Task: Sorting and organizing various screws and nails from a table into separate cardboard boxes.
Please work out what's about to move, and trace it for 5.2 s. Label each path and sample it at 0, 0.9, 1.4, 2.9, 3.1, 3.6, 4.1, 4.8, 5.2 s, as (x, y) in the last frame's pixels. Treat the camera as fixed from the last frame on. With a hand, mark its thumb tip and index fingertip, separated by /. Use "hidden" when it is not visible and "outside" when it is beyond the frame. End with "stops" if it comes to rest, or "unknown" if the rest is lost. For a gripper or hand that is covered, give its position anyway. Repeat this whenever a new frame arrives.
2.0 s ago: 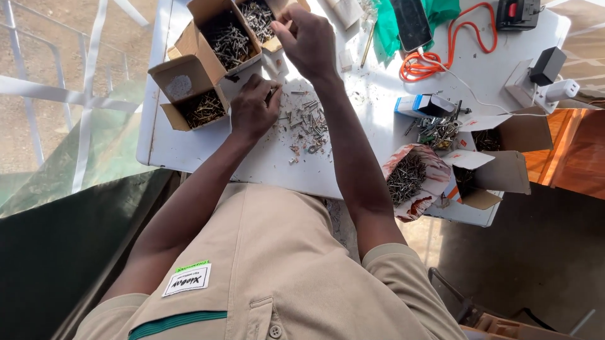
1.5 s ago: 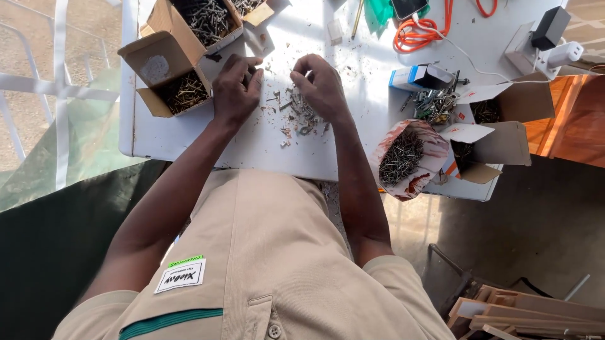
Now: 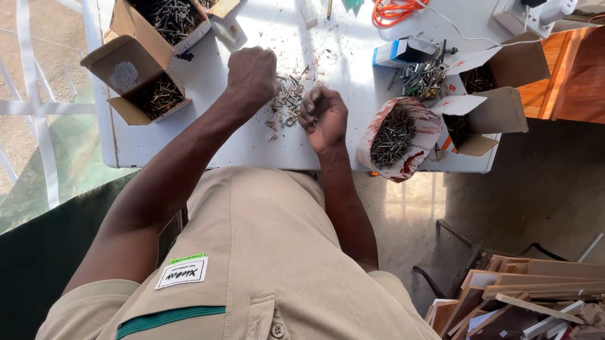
bunch of metal bolts: (311, 111) (318, 83) (319, 93) (425, 92) (447, 69) (443, 75) hidden hidden hidden
left hand: (269, 78)/(262, 80) (267, 75)/(273, 74) (276, 91)/(283, 90) (277, 102)/(262, 96) (268, 112)/(253, 107) (252, 113)/(242, 114) (279, 97)/(283, 95) (286, 84)/(285, 101) (278, 94)/(284, 90)
right hand: (319, 89)/(316, 100) (303, 71)/(308, 82) (318, 71)/(318, 72) (435, 61)/(427, 75) (441, 61)/(439, 68) (443, 64)/(439, 65) (326, 104)/(325, 105) (311, 108)/(317, 116) (302, 116)/(307, 123)

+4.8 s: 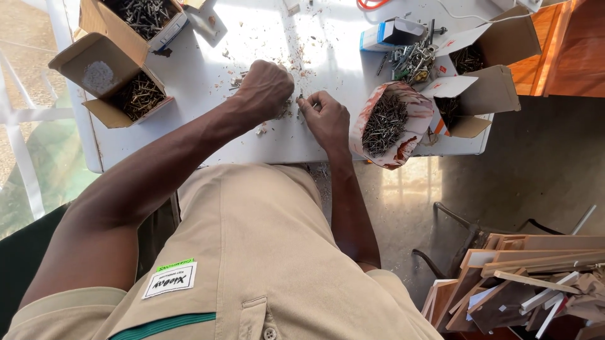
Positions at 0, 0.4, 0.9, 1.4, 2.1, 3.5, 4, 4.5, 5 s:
few small dark screws: hidden hidden (284, 95) (289, 100) (286, 106) (343, 92) (437, 64) hidden hidden
left hand: (273, 77)/(272, 95) (265, 88)/(271, 84) (274, 93)/(271, 87) (251, 78)/(252, 69) (248, 80)/(247, 76) (239, 86)/(233, 82) (222, 76)/(220, 70) (222, 69)/(222, 66) (265, 91)/(266, 88)
right hand: (299, 101)/(306, 109) (291, 110)/(296, 116) (286, 85)/(277, 95) (284, 89)/(281, 97) (295, 75)/(266, 92) (332, 85)/(330, 93) (430, 72)/(426, 61) (340, 75)/(343, 75) (315, 86)/(313, 87)

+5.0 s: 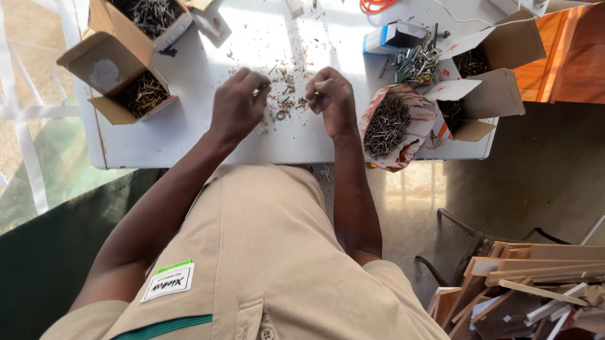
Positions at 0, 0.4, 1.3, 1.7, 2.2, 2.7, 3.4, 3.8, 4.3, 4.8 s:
bunch of silver screws: hidden hidden hidden hidden (309, 96) (283, 100) (293, 102) (299, 105) (301, 102) (291, 102)
left hand: (266, 89)/(268, 85) (278, 89)/(277, 90) (265, 76)/(261, 79) (280, 69)/(276, 75) (239, 44)/(249, 53) (245, 44)/(247, 54) (258, 76)/(254, 74) (253, 72)/(252, 70) (275, 97)/(269, 93) (265, 91)/(266, 90)
right hand: (316, 85)/(314, 86) (302, 99)/(304, 96) (285, 86)/(290, 86) (290, 85)/(296, 89) (311, 87)/(312, 92) (278, 73)/(278, 93) (287, 89)/(285, 94) (300, 84)/(295, 96) (285, 93)/(300, 110) (275, 103)/(283, 99)

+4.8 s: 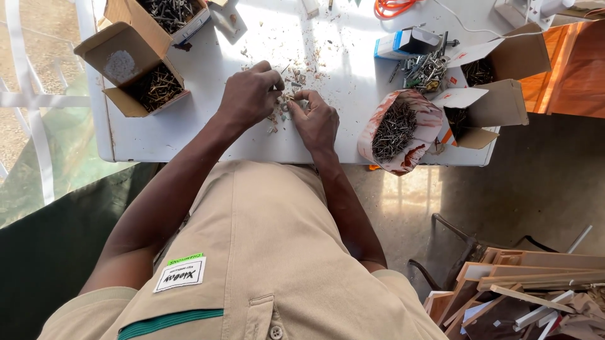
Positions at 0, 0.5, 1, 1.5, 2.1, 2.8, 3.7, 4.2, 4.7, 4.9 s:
bunch of silver screws: (304, 104) (303, 101) (305, 101) (305, 96) (320, 105) (332, 113) (315, 119) (308, 113) (264, 46) outside
left hand: (280, 91)/(280, 91) (281, 90)/(281, 89) (294, 87)/(291, 85) (290, 84)/(289, 81) (301, 87)/(298, 82) (287, 72)/(286, 72) (244, 68)/(244, 57) (265, 89)/(262, 58) (248, 113)/(242, 92) (245, 114)/(236, 94)
right hand: (289, 104)/(296, 100) (289, 99)/(294, 98) (293, 98)/(296, 97) (292, 94)/(296, 90) (305, 104)/(309, 102) (337, 97)/(334, 105) (312, 96)/(319, 120) (301, 87)/(306, 111) (275, 16)/(251, 26) outside

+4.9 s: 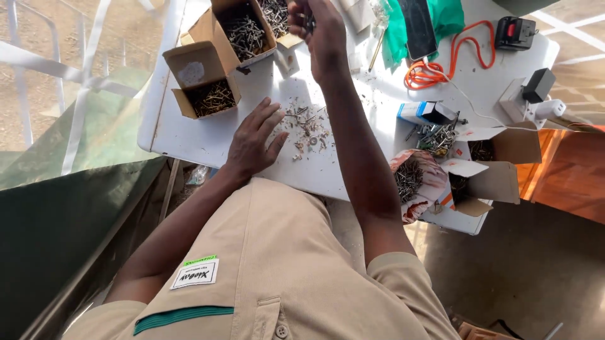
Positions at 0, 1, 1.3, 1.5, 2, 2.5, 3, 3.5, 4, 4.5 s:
thin steel nail: hidden hidden hidden (332, 120) (339, 123) (409, 148) hidden hidden hidden hidden
small bunch of nails: hidden hidden hidden hidden hidden hidden hidden (306, 102) (297, 107) (301, 114)
left hand: (286, 132)/(284, 114) (281, 119)/(284, 113) (281, 117)/(285, 113) (283, 115)/(288, 110) (284, 112)/(291, 109) (287, 110)/(292, 108) (300, 113)/(300, 121) (306, 107)/(304, 102) (301, 107)/(299, 99) (308, 116)/(308, 110)
right hand: outside/(294, 6) (309, 115)/(308, 116) (323, 119)/(323, 117) (330, 127)/(328, 117) (341, 128)/(335, 113) (409, 148)/(408, 144) (403, 150)/(409, 149) (318, 128)/(323, 120) (319, 125)/(323, 120) (309, 116)/(310, 117)

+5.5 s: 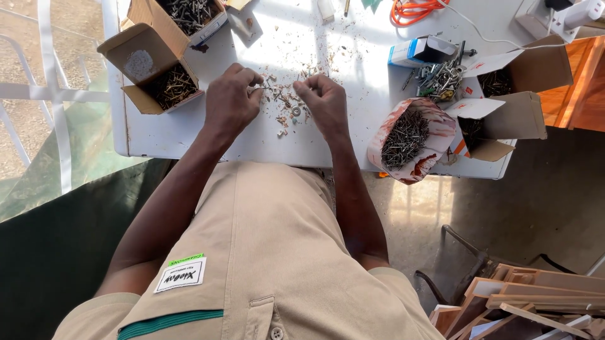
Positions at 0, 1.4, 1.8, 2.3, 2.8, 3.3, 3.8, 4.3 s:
small bunch of nails: (257, 87) (246, 82) (243, 94) (258, 94) (248, 94) (260, 99) (261, 90) (263, 92)
small silver screw: hidden hidden hidden hidden (300, 99) (299, 92) (311, 91) (448, 82)
left hand: (262, 91)/(261, 83) (256, 77)/(250, 72) (237, 93)/(245, 83) (258, 94)/(256, 97) (255, 91)/(255, 94) (265, 91)/(268, 90) (267, 87)/(268, 86) (260, 81)/(260, 90)
right hand: (297, 84)/(302, 94) (286, 91)/(290, 92) (331, 90)/(332, 92) (300, 104)/(305, 102) (300, 102)/(303, 97) (299, 91)/(299, 89) (310, 89)/(310, 90) (437, 77)/(442, 73)

